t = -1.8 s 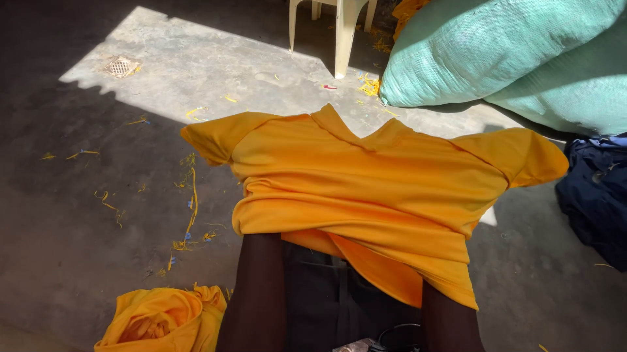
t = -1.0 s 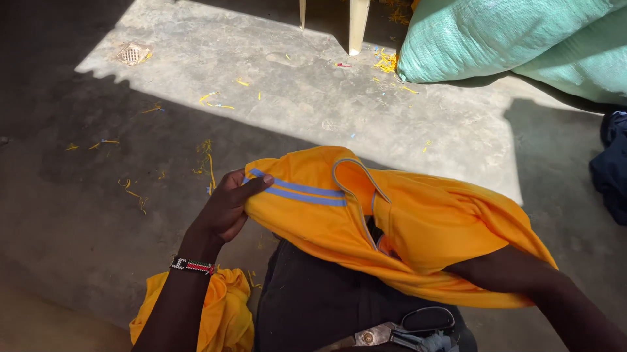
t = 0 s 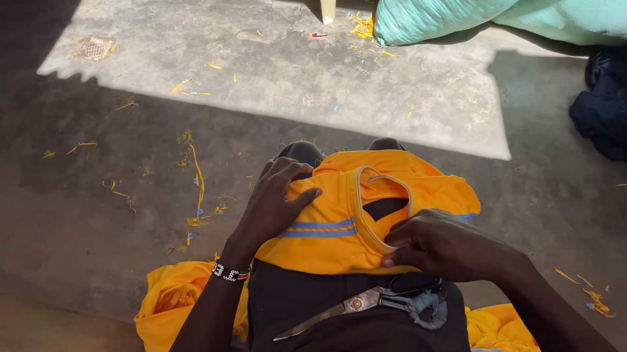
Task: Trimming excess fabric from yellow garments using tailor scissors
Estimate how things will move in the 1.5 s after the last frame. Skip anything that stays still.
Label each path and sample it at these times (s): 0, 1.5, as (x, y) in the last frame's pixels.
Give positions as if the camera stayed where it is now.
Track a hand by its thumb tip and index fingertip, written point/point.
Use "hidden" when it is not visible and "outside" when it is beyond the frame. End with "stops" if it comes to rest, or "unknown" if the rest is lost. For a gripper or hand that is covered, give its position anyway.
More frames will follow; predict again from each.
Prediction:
yellow shirt with blue stripes: (358, 210) outside
right hand: (392, 263)/(394, 254) outside

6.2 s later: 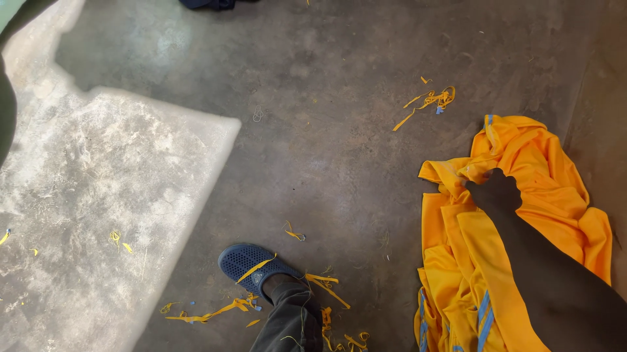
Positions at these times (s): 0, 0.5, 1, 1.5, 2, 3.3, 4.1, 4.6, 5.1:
yellow shirt with blue stripes: (456, 181) (447, 193) outside outside outside outside outside outside outside
right hand: (461, 182)/(489, 179) (477, 232)/(471, 221) outside outside outside outside outside outside outside

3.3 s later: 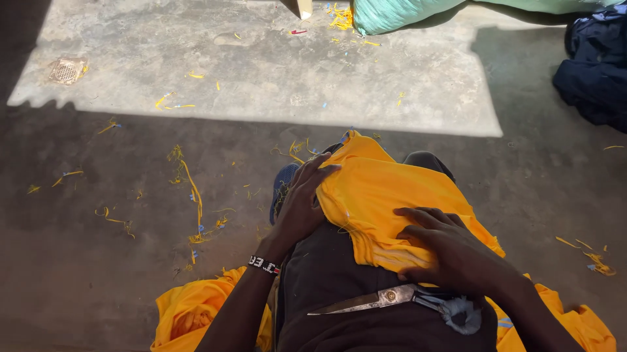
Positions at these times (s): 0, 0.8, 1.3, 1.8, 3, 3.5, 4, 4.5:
yellow shirt with blue stripes: (397, 205) (374, 190) (380, 191) (381, 192) (405, 203) (424, 185) (425, 189) (375, 195)
left hand: (340, 205)/(340, 170) (303, 166)/(307, 159) (395, 191)/(370, 155) (297, 166)/(310, 163) (334, 180)/(340, 168) (400, 189)/(400, 176) (316, 174)/(315, 156) (285, 203)/(289, 186)
right hand: (403, 280)/(401, 243) (460, 228)/(448, 204) (463, 202)/(451, 196) (461, 202)/(461, 189) (523, 254)/(518, 237) (481, 173)/(475, 147) (596, 232)/(602, 214) (473, 251)/(470, 230)

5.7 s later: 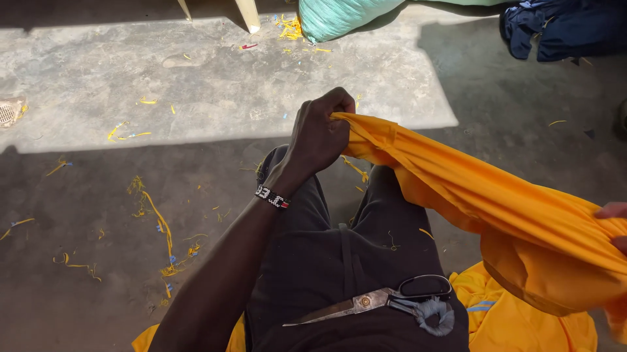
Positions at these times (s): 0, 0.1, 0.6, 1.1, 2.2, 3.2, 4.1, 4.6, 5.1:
yellow shirt with blue stripes: (480, 205) (471, 214) (368, 179) (369, 180) (369, 171) stops
tailor scissors with cloth-wrapped handle: (370, 300) (370, 300) (353, 283) (355, 291) (365, 219) (380, 206) (359, 204) (359, 206) (353, 204)
left hand: (339, 126)/(349, 119) (315, 129)/(329, 112) (313, 205)/(312, 184) (304, 198)/(306, 194) (294, 196)/(296, 197) (295, 191)/(294, 193) (287, 190)/(288, 192) (292, 196)/(292, 197) (256, 192)/(256, 194)
right hand: (611, 238)/(552, 209) (577, 239)/(524, 231) (434, 289)/(414, 274) (442, 303)/(416, 277) (431, 258)/(434, 207) (440, 239)/(442, 206) (420, 227)/(423, 192) (416, 230)/(424, 195) (409, 230)/(420, 199)

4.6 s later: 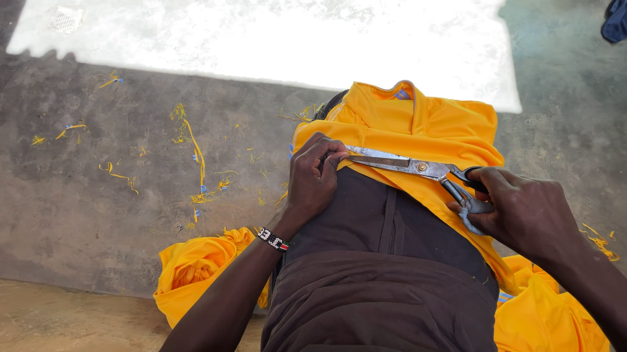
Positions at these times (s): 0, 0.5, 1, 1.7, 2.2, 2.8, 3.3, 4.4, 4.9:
tailor scissors with cloth-wrapped handle: (426, 168) (428, 165) (383, 142) (412, 147) (405, 172) (404, 165) (411, 160) (380, 158) (412, 159)
left hand: (342, 155)/(342, 155) (306, 146)/(307, 147) (321, 170)/(319, 174) (319, 157)/(308, 179) (312, 151)/(311, 137) (330, 170)/(327, 166) (315, 160)/(316, 159) (317, 163)/(316, 161) (322, 172)/(318, 162)
right hand: (463, 211)/(479, 176) (457, 209)/(474, 179) (393, 197)/(420, 173) (416, 201)/(442, 183) (420, 221)/(443, 195) (423, 215)/(444, 190) (438, 211)/(456, 176) (433, 195)/(431, 163) (452, 201)/(471, 163)

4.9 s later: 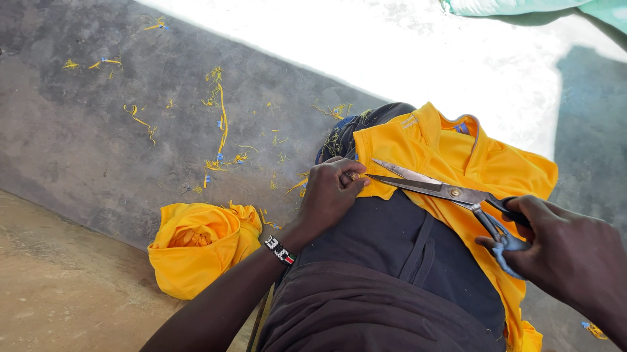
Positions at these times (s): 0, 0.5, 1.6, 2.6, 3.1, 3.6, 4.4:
yellow shirt with blue stripes: (465, 171) (473, 174) (468, 168) (463, 188) (474, 183) (468, 182) (473, 184)
tailor scissors with cloth-wrapped handle: (457, 194) (456, 193) (445, 172) (463, 107) (442, 105) (433, 116) (410, 138)
left hand: (365, 182)/(363, 171) (359, 169)/(359, 166) (315, 157)/(316, 147) (388, 165)/(410, 141) (408, 175)/(414, 156) (332, 134)/(313, 106) (382, 173)/(387, 176)
right hand: (489, 248)/(518, 216) (500, 253)/(525, 220) (468, 229)/(500, 202) (435, 166)/(445, 164) (415, 160)/(423, 162) (417, 171)/(425, 169) (419, 195)/(422, 181)

